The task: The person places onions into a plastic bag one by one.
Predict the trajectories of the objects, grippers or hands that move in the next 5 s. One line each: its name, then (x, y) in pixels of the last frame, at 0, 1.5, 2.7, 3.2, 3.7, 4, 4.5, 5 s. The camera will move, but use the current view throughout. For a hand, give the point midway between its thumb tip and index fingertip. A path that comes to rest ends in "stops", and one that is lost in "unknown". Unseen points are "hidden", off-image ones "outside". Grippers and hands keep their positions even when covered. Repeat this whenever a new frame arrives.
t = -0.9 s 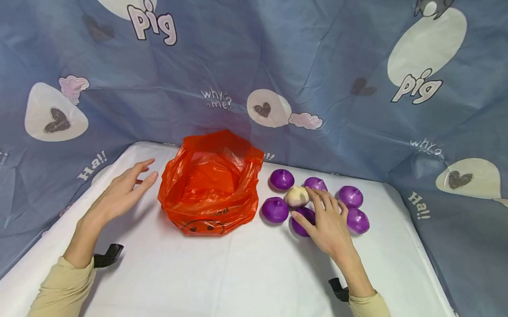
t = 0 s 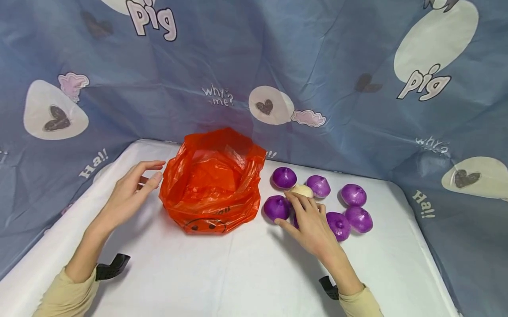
purple onion: (276, 209) (274, 207) (271, 203) (269, 197) (260, 192) (248, 187) (218, 173) (206, 167)
right hand: (274, 206) (266, 208) (262, 205) (260, 198) (249, 192) (237, 189) (208, 173) (197, 168)

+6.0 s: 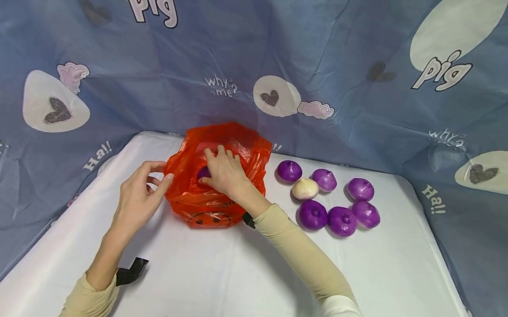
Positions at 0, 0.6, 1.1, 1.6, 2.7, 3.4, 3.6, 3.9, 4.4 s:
right hand: (198, 169) (201, 165) (217, 164) (250, 169) (294, 182) (298, 185) stops

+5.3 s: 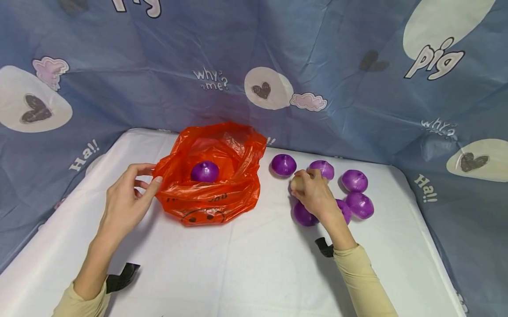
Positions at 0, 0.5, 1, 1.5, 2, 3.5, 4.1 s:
white onion: (298, 184) (298, 183) (296, 180) (288, 177) (275, 172) (230, 163) (214, 157)
right hand: (290, 183) (290, 181) (286, 180) (277, 178) (264, 173) (219, 169) (203, 163)

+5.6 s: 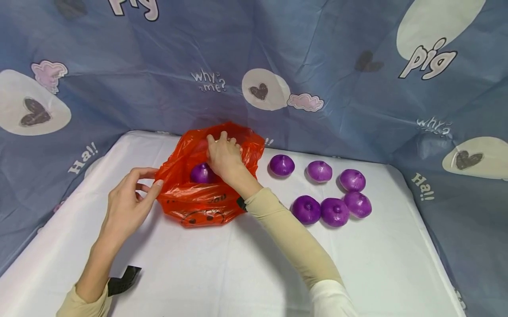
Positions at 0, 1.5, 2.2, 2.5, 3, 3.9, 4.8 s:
right hand: (206, 149) (206, 153) (213, 155) (224, 154) (244, 150) (271, 156) (268, 162)

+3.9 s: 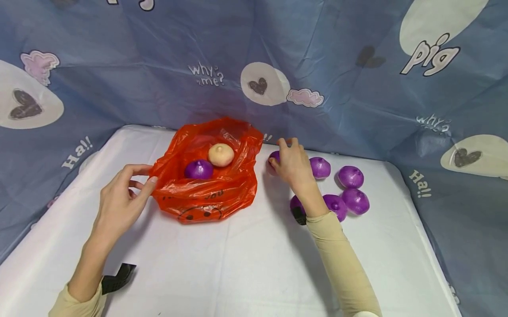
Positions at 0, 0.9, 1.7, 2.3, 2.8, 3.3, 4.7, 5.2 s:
purple onion: (277, 160) (277, 159) (278, 160) (278, 159) (278, 158) (277, 156) (267, 144) (254, 140)
right hand: (269, 153) (266, 159) (266, 159) (266, 160) (266, 158) (265, 156) (252, 146) (239, 142)

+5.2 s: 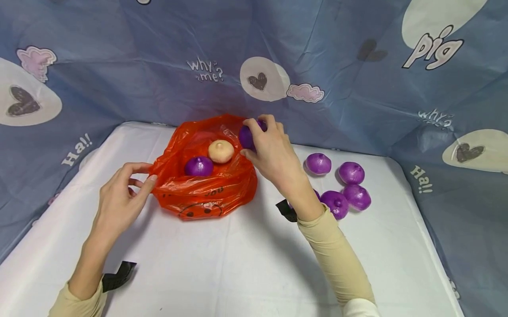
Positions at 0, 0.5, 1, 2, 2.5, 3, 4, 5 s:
purple onion: (252, 137) (228, 140) (213, 150) (212, 156) hidden hidden hidden (217, 171)
right hand: (238, 138) (215, 143) (201, 154) (196, 158) (199, 161) (197, 161) (206, 161) (241, 166)

